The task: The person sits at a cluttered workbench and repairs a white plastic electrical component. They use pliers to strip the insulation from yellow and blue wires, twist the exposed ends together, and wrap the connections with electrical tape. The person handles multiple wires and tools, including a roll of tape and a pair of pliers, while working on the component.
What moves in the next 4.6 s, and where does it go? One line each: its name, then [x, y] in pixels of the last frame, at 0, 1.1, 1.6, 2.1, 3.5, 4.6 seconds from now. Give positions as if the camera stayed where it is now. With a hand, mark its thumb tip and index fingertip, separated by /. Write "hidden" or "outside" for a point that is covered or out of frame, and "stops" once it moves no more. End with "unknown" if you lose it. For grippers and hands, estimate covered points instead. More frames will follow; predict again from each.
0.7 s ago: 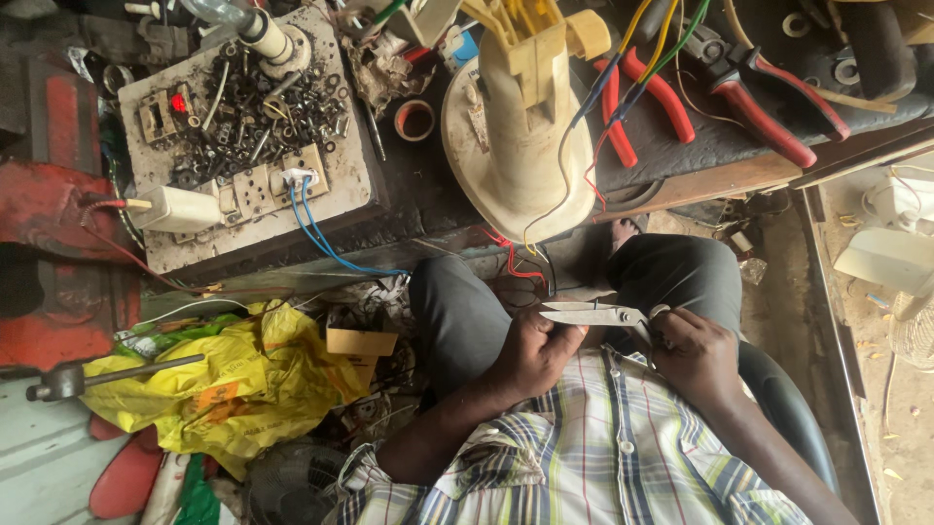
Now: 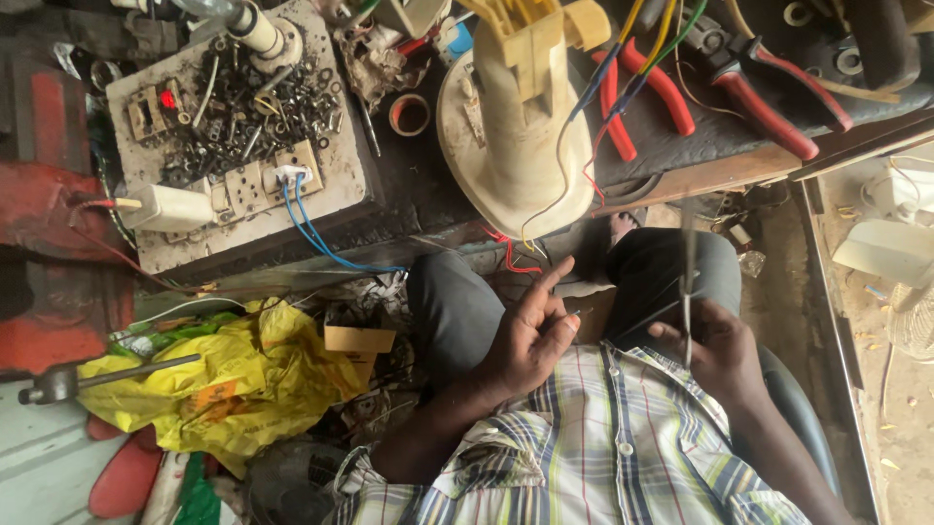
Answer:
metal scissors: [687, 289] [745, 38] [687, 58] stops
short black wire piece: [578, 311] [566, 308] [562, 306] [561, 314] [684, 41] [749, 48]
green motor wire: [677, 41] [677, 41] [677, 41] hidden outside outside
left hand: [574, 323]/[570, 264] [557, 316]/[551, 312] [550, 315]/[543, 313] [548, 321]/[544, 318] [780, 54]/[766, 50] [718, 65]/[701, 50]
right hand: [658, 331]/[666, 321] [727, 130]/[723, 81] [654, 141]/[659, 135] outside [818, 44]/outside [848, 69]/[857, 60]

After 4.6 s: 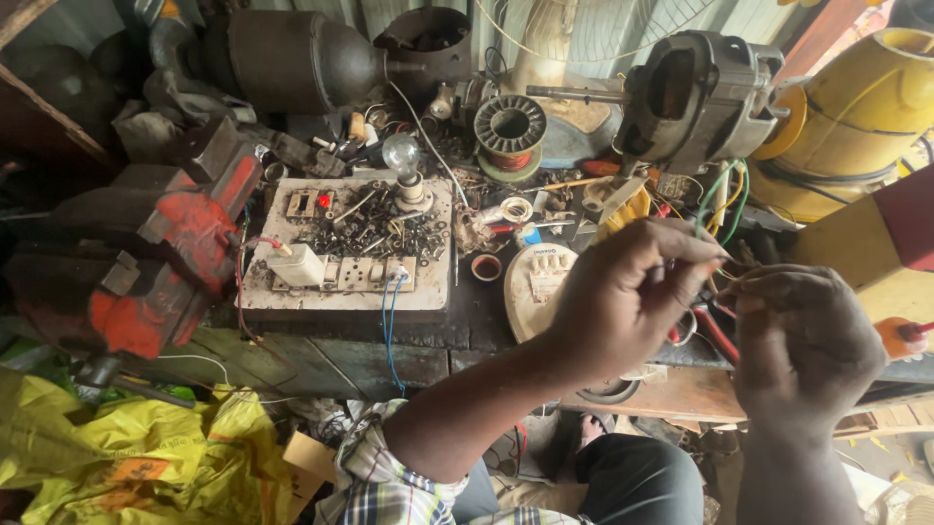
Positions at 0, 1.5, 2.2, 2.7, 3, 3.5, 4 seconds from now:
short black wire piece: [718, 270] [673, 266] [670, 281] [666, 286] [663, 288] [658, 290] [648, 296]
green motor wire: [708, 204] [678, 207] [674, 228] [670, 230] [671, 230] [673, 233] [678, 235]
left hand: [707, 273]/[701, 266] [682, 267]/[681, 256] [676, 287]/[667, 274] [674, 295]/[665, 283] [672, 297]/[664, 284] [667, 301]/[667, 281] [662, 307]/[667, 291]
right hand: [753, 296]/[756, 294] [687, 283]/[708, 275] [689, 282]/[702, 285] [686, 293]/[682, 297] [687, 289]/[688, 294] [681, 288]/[695, 283] [678, 293]/[691, 288]

